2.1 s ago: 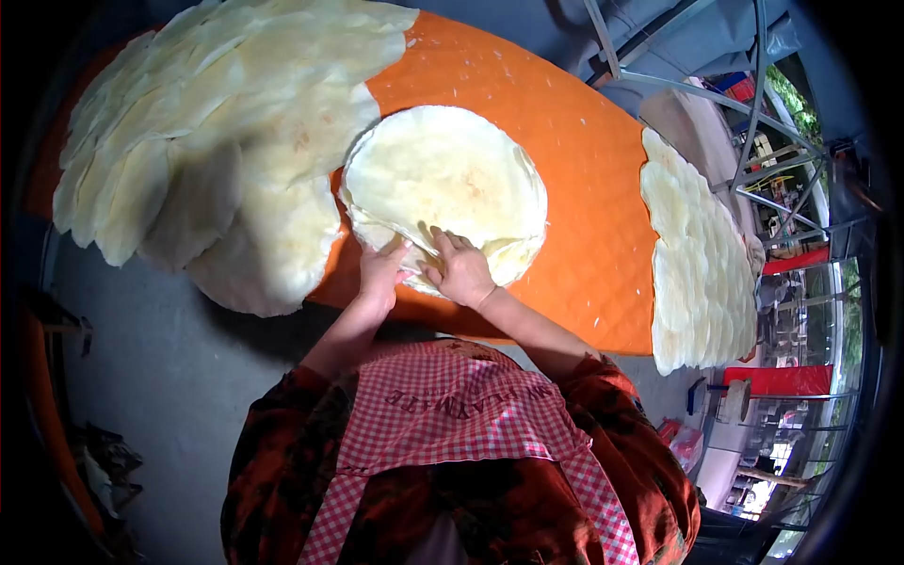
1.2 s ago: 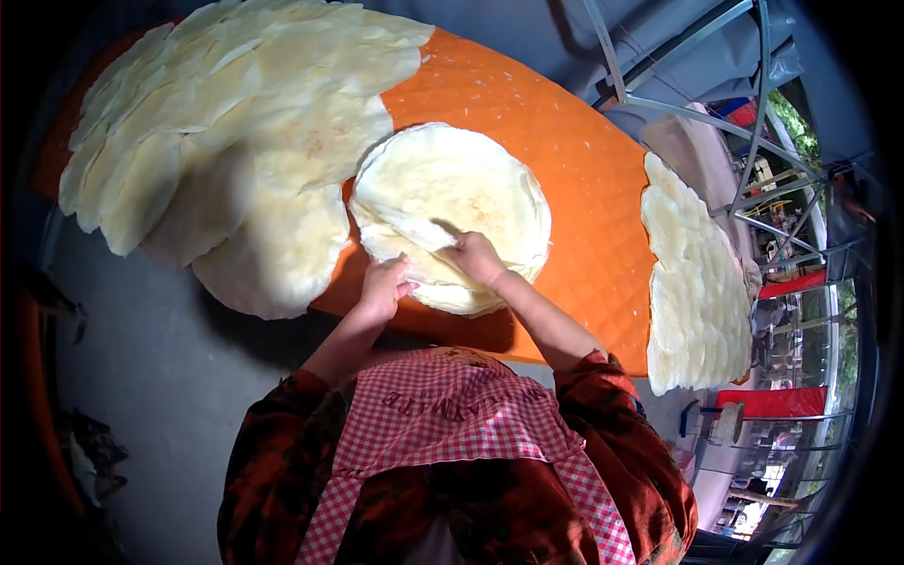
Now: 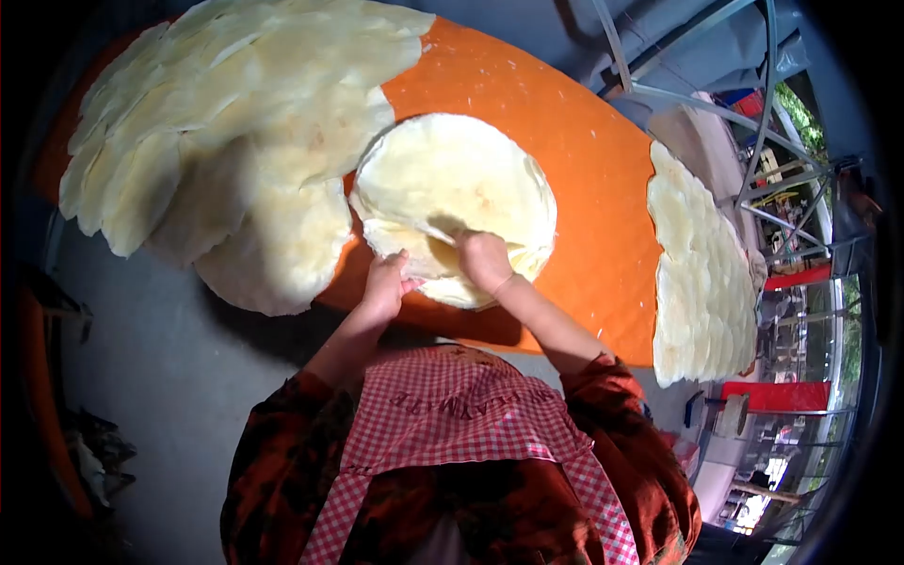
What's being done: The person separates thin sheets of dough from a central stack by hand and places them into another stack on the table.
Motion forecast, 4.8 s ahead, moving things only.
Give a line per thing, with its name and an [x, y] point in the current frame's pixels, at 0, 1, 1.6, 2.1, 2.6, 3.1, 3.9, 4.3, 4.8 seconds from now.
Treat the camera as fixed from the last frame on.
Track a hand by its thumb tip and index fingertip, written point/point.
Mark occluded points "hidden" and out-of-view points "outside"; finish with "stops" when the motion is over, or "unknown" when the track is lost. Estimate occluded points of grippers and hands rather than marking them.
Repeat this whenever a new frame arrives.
bunch of thin round dough sheets: [456, 188] [477, 150] [473, 208] [493, 204] [491, 172] [477, 218] [648, 247] [610, 290] [603, 288]
left hand: [404, 250]/[405, 248] [359, 229]/[405, 229] [401, 237]/[400, 224] [406, 218]/[403, 209] [403, 207]/[410, 200] [413, 241]/[408, 223] [593, 238]/[592, 225] [566, 302]/[561, 295] [568, 303]/[565, 296]
right hand: [461, 246]/[455, 240] [541, 187]/[510, 162] [524, 303]/[524, 307] [494, 279]/[503, 249] [582, 156]/[575, 151] [551, 237]/[546, 240] [690, 290]/[701, 271] [636, 331]/[639, 332] [614, 244]/[621, 227]

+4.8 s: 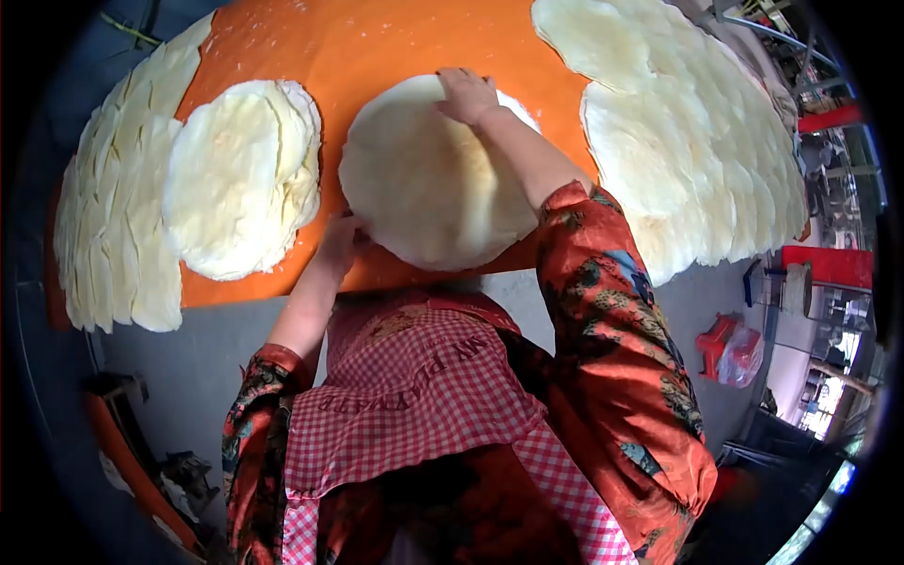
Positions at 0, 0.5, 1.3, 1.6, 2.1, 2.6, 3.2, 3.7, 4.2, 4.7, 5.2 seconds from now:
bunch of thin round dough sheets: [438, 172] [441, 167] [424, 172] [395, 181] [327, 182] stops
bunch of thin round dough sheets: [237, 179] [237, 179] [237, 179] [237, 179] [232, 179] [235, 176] [234, 172] [169, 71] [226, 172] [231, 162] [208, 152]
left hand: [367, 219]/[369, 210] [369, 217]/[366, 208] [377, 216]/[373, 208] [328, 246]/[322, 238] [205, 288]/[209, 277] [211, 255]/[214, 248] [217, 242]/[217, 237] [221, 248]/[222, 244] [194, 259]/[197, 260] [183, 242]/[185, 230] [187, 261]/[182, 253]
right hand: [437, 104]/[445, 75] [434, 244]/[413, 215] [412, 281]/[415, 230] [379, 265]/[391, 241] [228, 241]/[208, 240] [226, 235]/[223, 228] [221, 231]/[218, 231] [111, 77]/[124, 69] [219, 229]/[219, 224] [193, 219]/[179, 204] [193, 215]/[185, 210]

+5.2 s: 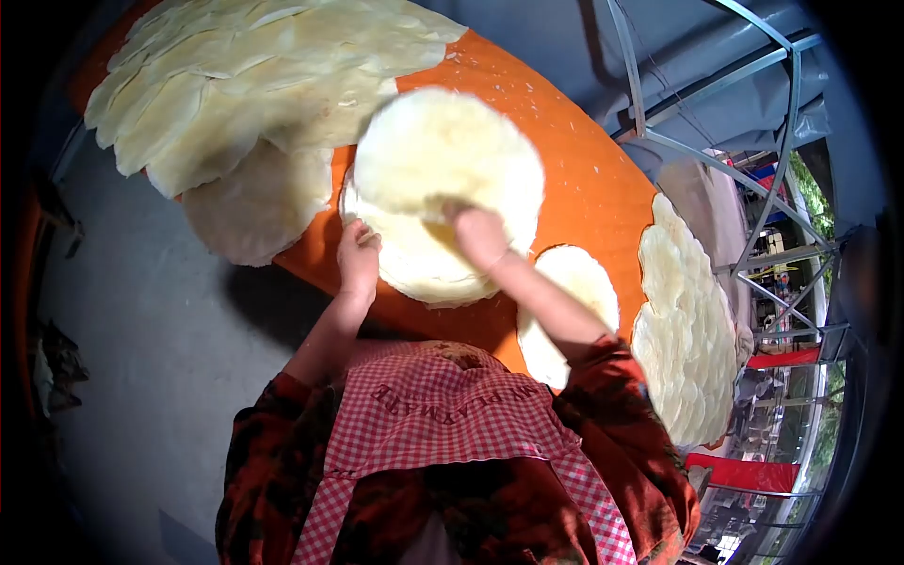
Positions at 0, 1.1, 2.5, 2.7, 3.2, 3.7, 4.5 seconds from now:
bunch of thin round dough sheets: [449, 167] [446, 193] [450, 184] [446, 188] [443, 192] stops
left hand: [377, 237]/[364, 221] [404, 246]/[396, 230] [382, 212]/[377, 210] [389, 225]/[393, 217] [408, 235]/[398, 223] [409, 228]/[402, 222] [395, 233]/[400, 227]
right hand: [456, 224]/[446, 209] [426, 248]/[426, 222] [454, 233]/[454, 227] [448, 241]/[440, 223] [423, 261]/[434, 219] [423, 240]/[428, 212] [429, 259]/[431, 225]

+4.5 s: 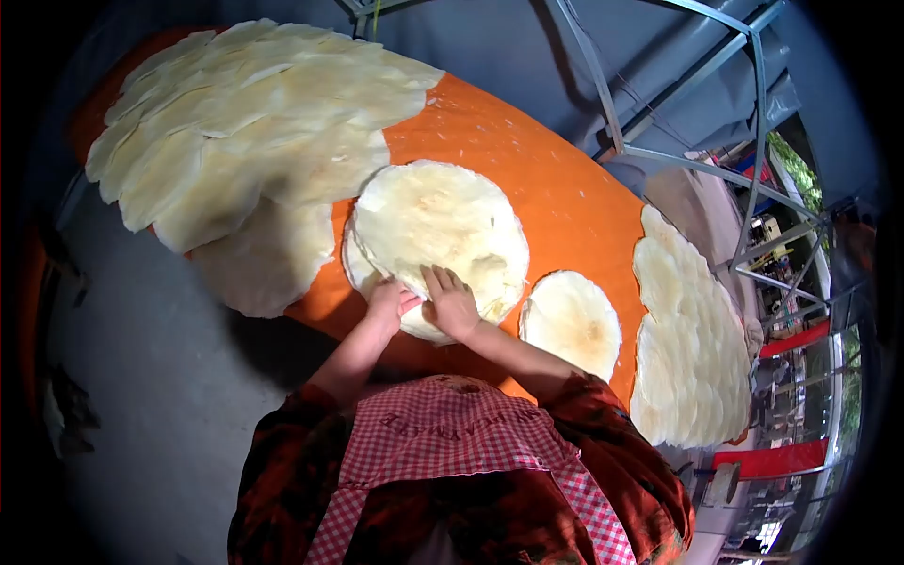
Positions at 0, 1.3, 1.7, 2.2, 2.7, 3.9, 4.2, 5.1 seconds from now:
bunch of thin round dough sheets: [439, 239] [440, 251] [433, 252] [616, 268] [580, 342] [577, 341] [585, 334] [570, 331]
bunch of thin round dough sheets: hidden hidden hidden [453, 251] [453, 251] [453, 251] [453, 251] [434, 256]
left hand: [397, 279]/[401, 272] [368, 261]/[373, 255] [347, 265]/[346, 260] [571, 214]/[570, 199] [571, 286]/[568, 280] [547, 301]/[544, 280] [564, 308]/[573, 282] [379, 291]/[378, 282]
right hand: [430, 299]/[430, 268] [486, 273]/[503, 267] [500, 239]/[492, 244] [654, 325]/[654, 314] [574, 389]/[565, 388] [605, 385]/[607, 390] [607, 388]/[611, 391] [428, 316]/[422, 291]

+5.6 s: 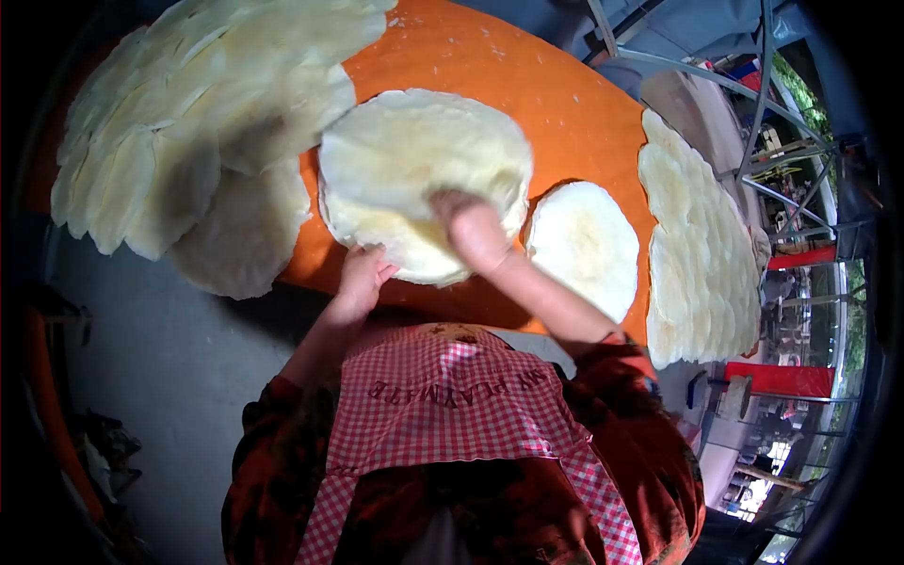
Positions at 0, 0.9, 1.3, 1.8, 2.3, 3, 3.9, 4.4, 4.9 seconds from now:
bunch of thin round dough sheets: [427, 158] [429, 160] [426, 180] [426, 181] [426, 181] [456, 90] [426, 181] [440, 117] [421, 198]
left hand: [381, 244]/[380, 236] [368, 260]/[359, 254] [398, 267]/[402, 258] [415, 265]/[410, 243] [419, 262]/[411, 239] [404, 248]/[397, 245] [403, 244]/[407, 237] [357, 200]/[356, 181] [362, 232]/[361, 213]
right hand: [445, 214]/[437, 201] [452, 231]/[442, 212] [449, 260]/[436, 233] [444, 264]/[439, 235] [445, 267]/[439, 235] [524, 86]/[530, 82] [449, 259]/[447, 235] [561, 92]/[555, 79] [505, 213]/[517, 199]

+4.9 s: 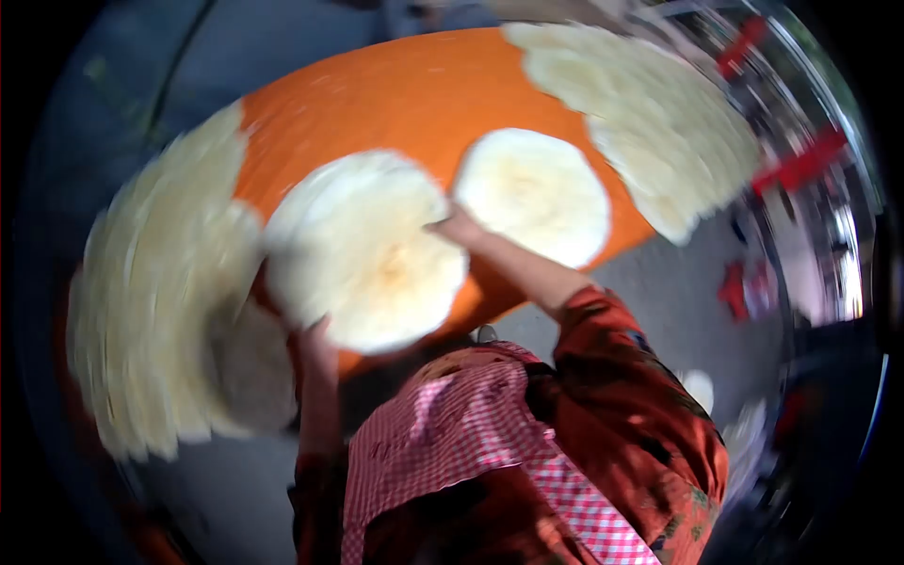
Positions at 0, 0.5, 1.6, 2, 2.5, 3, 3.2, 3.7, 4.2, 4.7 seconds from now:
bunch of thin round dough sheets: [367, 254] [554, 170] [535, 201] [534, 202] [531, 199] [530, 197] [532, 194] [539, 189] stops
left hand: [332, 320]/[323, 306] [477, 198]/[459, 175] [483, 240]/[459, 215] [423, 329]/[423, 314] [439, 300]/[442, 287] [479, 255]/[475, 237] [475, 249]/[468, 230] [478, 223]/[457, 210] [485, 213]/[461, 208] [484, 209]/[481, 200]
right hand: [426, 224]/[430, 203] [616, 161]/[614, 144] [598, 199]/[601, 200] [600, 200]/[609, 201] [476, 236]/[487, 202] [469, 228]/[489, 196] [483, 217]/[492, 185] [497, 209]/[501, 184] [506, 203]/[505, 186] [497, 192]/[501, 188]

